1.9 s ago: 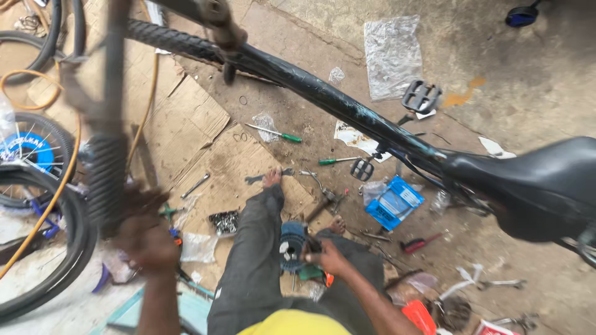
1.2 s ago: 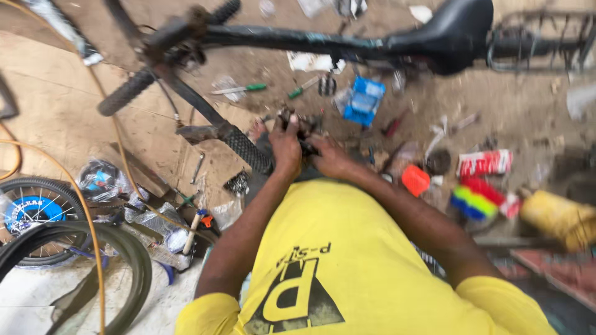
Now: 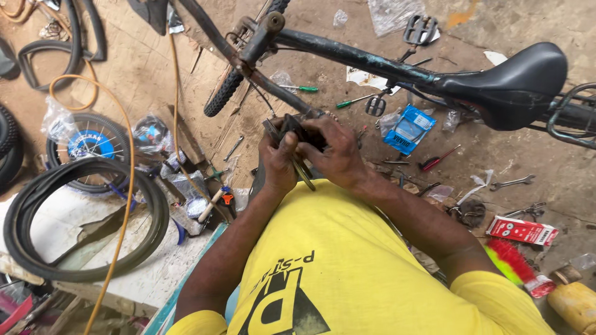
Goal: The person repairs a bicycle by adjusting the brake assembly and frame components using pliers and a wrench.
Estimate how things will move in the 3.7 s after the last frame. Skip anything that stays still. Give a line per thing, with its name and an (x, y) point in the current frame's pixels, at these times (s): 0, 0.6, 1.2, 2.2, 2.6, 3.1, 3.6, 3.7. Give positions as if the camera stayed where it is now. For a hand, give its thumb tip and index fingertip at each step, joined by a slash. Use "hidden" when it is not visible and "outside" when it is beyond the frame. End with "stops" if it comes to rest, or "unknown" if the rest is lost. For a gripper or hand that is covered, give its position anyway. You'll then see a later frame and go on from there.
dark bicycle with rear rack: (382, 70) (382, 70) (318, 46) (272, 32) (287, 35) (290, 26) (331, 21) (341, 33)
long metal pliers: (301, 166) (217, 123) (242, 127) (181, 116) (170, 109) (163, 117) (227, 193) (239, 211)
black hand tool bunch: (281, 128) (201, 68) outside (231, 57) (239, 57) (236, 39) hidden hidden
left hand: (288, 135)/(292, 125) (218, 76)/(224, 75) outside (236, 46)/(245, 36) (246, 48)/(250, 37) (243, 35)/(246, 31) (245, 20)/(249, 14) (242, 24)/(252, 13)
right hand: (298, 147)/(306, 126) (210, 149)/(241, 91) (231, 143)/(249, 126) (155, 108)/(167, 108) (142, 100)/(157, 99) (140, 109)/(161, 111) (217, 192)/(210, 185) (228, 212)/(228, 204)

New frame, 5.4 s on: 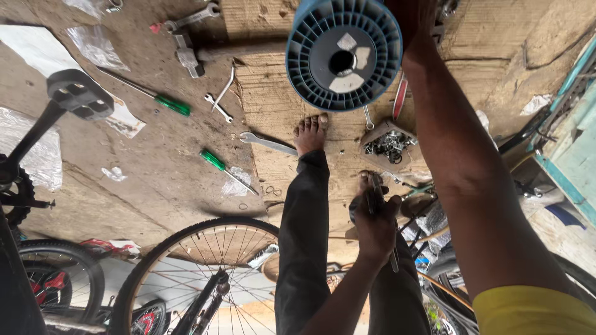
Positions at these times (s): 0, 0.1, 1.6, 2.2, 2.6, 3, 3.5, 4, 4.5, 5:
long metal pliers: (377, 200) (374, 201) (362, 203) (361, 198) (370, 204) (337, 292) outside outside outside outside
black hand tool bunch: (370, 200) (369, 201) (354, 208) (353, 205) (356, 207) (327, 294) outside outside outside outside
small steel wrench: hidden hidden hidden hidden (435, 37) (398, 277) outside outside outside outside
left hand: (399, 201)/(390, 197) (398, 199)/(390, 197) (380, 198)/(375, 199) (382, 199)/(375, 193) (390, 207)/(382, 200) (354, 292)/(351, 289) outside outside outside outside
right hand: outside outside outside/(400, 11) unknown

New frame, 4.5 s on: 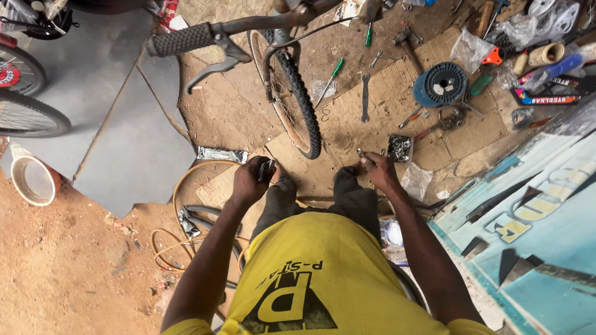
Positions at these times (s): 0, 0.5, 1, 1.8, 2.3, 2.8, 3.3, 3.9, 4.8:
long metal pliers: (267, 170) (165, 183) (134, 171) (64, 24) outside outside outside outside outside
black hand tool bunch: (263, 172) (161, 186) (130, 175) (59, 22) outside outside outside outside outside
small steel wrench: (363, 155) (261, 136) (236, 104) (224, 79) (203, 44) outside outside outside outside
left hand: (275, 170)/(269, 163) (173, 182)/(166, 178) (143, 166)/(141, 168) (78, 27)/(73, 20) outside outside outside outside outside
right hand: (363, 161)/(362, 157) (254, 143)/(253, 140) (227, 110)/(223, 108) (219, 77)/(220, 78) (199, 45)/(201, 42) outside outside outside outside

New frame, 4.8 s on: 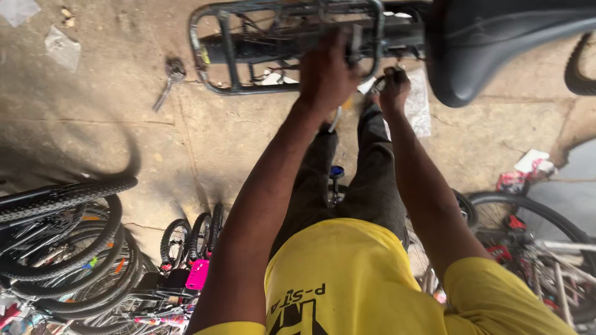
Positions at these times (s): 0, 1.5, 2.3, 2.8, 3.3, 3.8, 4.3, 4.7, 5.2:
dark bicycle with rear rack: (438, 33) (375, 51) (373, 52) (375, 47) (375, 44) (376, 52) (375, 52) (371, 56) (367, 47)
long metal pliers: (352, 51) (334, 57) stops
black hand tool bunch: (343, 45) (323, 55) (322, 52) (323, 52) (322, 52) (317, 51) (318, 48) (317, 49) (319, 53)
small steel wrench: (382, 82) (395, 64) (393, 64) (397, 60) (396, 66) (382, 65) (369, 64) (386, 67) (395, 69)
left hand: (357, 66)/(348, 37) (341, 63)/(340, 44) stops
right hand: (387, 74)/(387, 76) (392, 68)/(390, 76) (386, 64)/(383, 68) (389, 67)/(389, 74) (386, 77)/(382, 70) (356, 61)/(353, 55) (379, 60)/(370, 57) (380, 67)/(373, 68) (392, 80)/(390, 79)

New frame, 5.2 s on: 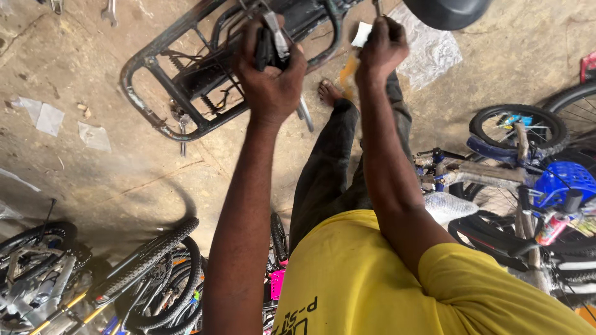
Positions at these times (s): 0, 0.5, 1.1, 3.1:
dark bicycle with rear rack: (312, 14) (327, 9) (322, 8) hidden
small steel wrench: (378, 9) (372, 10) (364, 10) (345, 24)
right hand: (380, 24)/(378, 23) (377, 37)/(376, 44) (363, 20)/(357, 15) (368, 7)/(360, 8)

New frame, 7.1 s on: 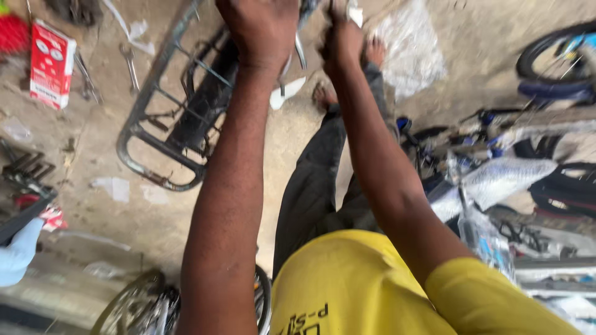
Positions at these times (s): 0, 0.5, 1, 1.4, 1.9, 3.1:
long metal pliers: hidden hidden outside outside outside (369, 152)
black hand tool bunch: hidden hidden outside outside outside (321, 131)
small steel wrench: (333, 19) hidden hidden hidden hidden (410, 85)

